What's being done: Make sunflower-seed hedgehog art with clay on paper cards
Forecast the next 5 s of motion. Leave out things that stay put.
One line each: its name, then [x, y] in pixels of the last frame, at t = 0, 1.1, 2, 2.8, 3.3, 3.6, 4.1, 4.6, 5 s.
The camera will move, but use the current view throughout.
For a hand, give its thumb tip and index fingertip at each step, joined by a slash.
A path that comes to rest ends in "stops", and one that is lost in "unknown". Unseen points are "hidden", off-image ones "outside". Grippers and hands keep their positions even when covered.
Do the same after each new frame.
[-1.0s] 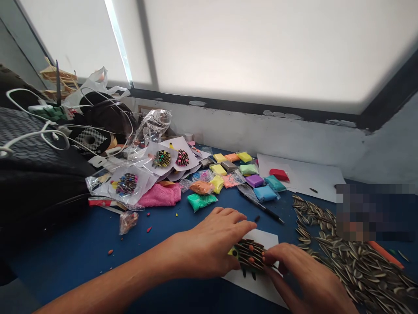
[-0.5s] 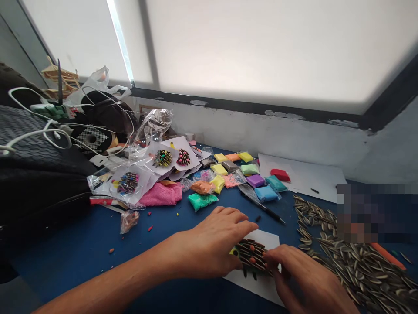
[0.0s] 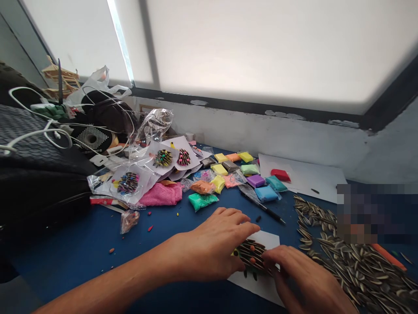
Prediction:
left hand: [244, 270]/[260, 235] [249, 269]/[259, 252] [255, 258]/[268, 261] [258, 259]/[265, 266] [257, 259]/[265, 266] [259, 262]/[264, 270] [257, 274]/[256, 285] [256, 268]/[258, 282] [254, 275]/[258, 285]
right hand: [276, 263]/[262, 263] [280, 266]/[264, 263] [276, 264]/[262, 263] [271, 262]/[265, 267] [272, 263]/[263, 264] [269, 260]/[264, 258] [271, 262]/[271, 270] [277, 260]/[272, 265] [278, 268]/[279, 277]

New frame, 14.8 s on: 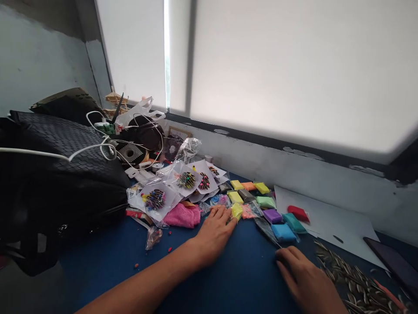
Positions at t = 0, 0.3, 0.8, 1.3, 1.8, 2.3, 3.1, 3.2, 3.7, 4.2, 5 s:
blank white paper card: hidden hidden hidden hidden hidden [325, 221] [321, 194] [306, 200] [288, 245] [259, 313] [276, 297]
black pen: [269, 237] [269, 237] [269, 237] [269, 237] [269, 237] [269, 237] [269, 237] [269, 237] [269, 237] [269, 237] [302, 275]
small dark clay piece: hidden hidden hidden [275, 251] hidden hidden hidden hidden hidden [253, 246] [253, 246]
left hand: [223, 231]/[237, 221] [230, 237]/[248, 231] [249, 246]/[261, 241] [265, 248]/[269, 249] [256, 251]/[249, 247] [239, 231]/[240, 240] [246, 235]/[244, 236] [245, 230]/[245, 235] [240, 226]/[246, 228] [244, 269]/[246, 264] [251, 260]/[259, 255]
right hand: [277, 260]/[274, 265] [278, 263]/[274, 269] [288, 250]/[286, 257] [282, 248]/[273, 251] [319, 226]/[321, 222] [309, 214]/[313, 210] [326, 196]/[329, 195] [317, 204]/[321, 214] unknown

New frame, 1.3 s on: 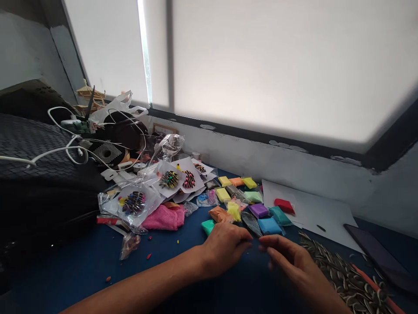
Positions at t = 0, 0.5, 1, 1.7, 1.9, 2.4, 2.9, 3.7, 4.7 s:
blank white paper card: hidden hidden [309, 211] [305, 185] [290, 192] [271, 239] [242, 313] [259, 295] outside
black pen: [253, 230] [253, 230] [253, 230] [253, 230] [253, 230] [253, 230] [253, 230] [283, 270] [301, 297]
small dark clay piece: [260, 246] hidden hidden hidden hidden hidden [238, 242] stops
left hand: [249, 244]/[254, 245] [241, 247]/[235, 244] [225, 229]/[226, 237] [231, 232]/[229, 233] [230, 227]/[230, 232] [225, 224]/[231, 225] [228, 268]/[231, 263] [235, 259]/[243, 252] [226, 278]/[229, 289]
right hand: [265, 243]/[257, 246] [304, 216]/[306, 212] [295, 205]/[298, 200] [309, 186]/[312, 185] [300, 196]/[304, 205] unknown

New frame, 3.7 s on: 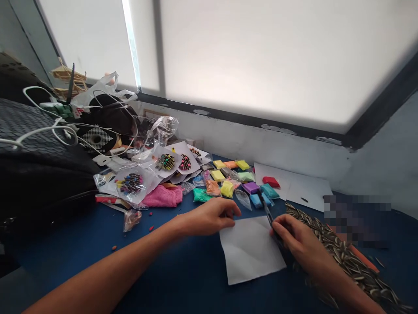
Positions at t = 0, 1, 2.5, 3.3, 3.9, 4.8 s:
blank white paper card: [252, 249] [228, 281] [250, 273] [242, 267] stops
black pen: [272, 225] [285, 235] [278, 243] [270, 246] [271, 251] [266, 248]
left hand: [231, 224]/[238, 219] [224, 239]/[227, 246] [249, 295]/[253, 237] [241, 294]/[243, 231] [242, 292]/[244, 233] [243, 287]/[243, 232]
right hand: [271, 220]/[270, 232] [271, 230]/[271, 239] [253, 237]/[257, 260] [243, 245]/[241, 250] [242, 248]/[239, 257] [242, 247]/[236, 252]

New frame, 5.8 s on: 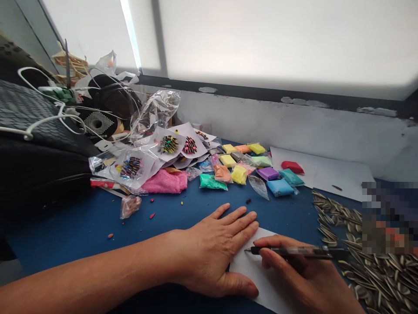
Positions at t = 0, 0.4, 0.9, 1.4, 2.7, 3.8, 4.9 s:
blank white paper card: [260, 271] [260, 272] [260, 272] [259, 271] [266, 274] stops
black pen: [298, 252] [296, 249] [296, 251] [295, 250] [312, 259] [316, 262] [316, 260]
right hand: [261, 248]/[256, 247] [263, 245]/[256, 246] [262, 247]/[254, 246] [262, 246]/[256, 248] [273, 250]/[266, 256] [274, 252]/[268, 253] [275, 250]/[268, 252]

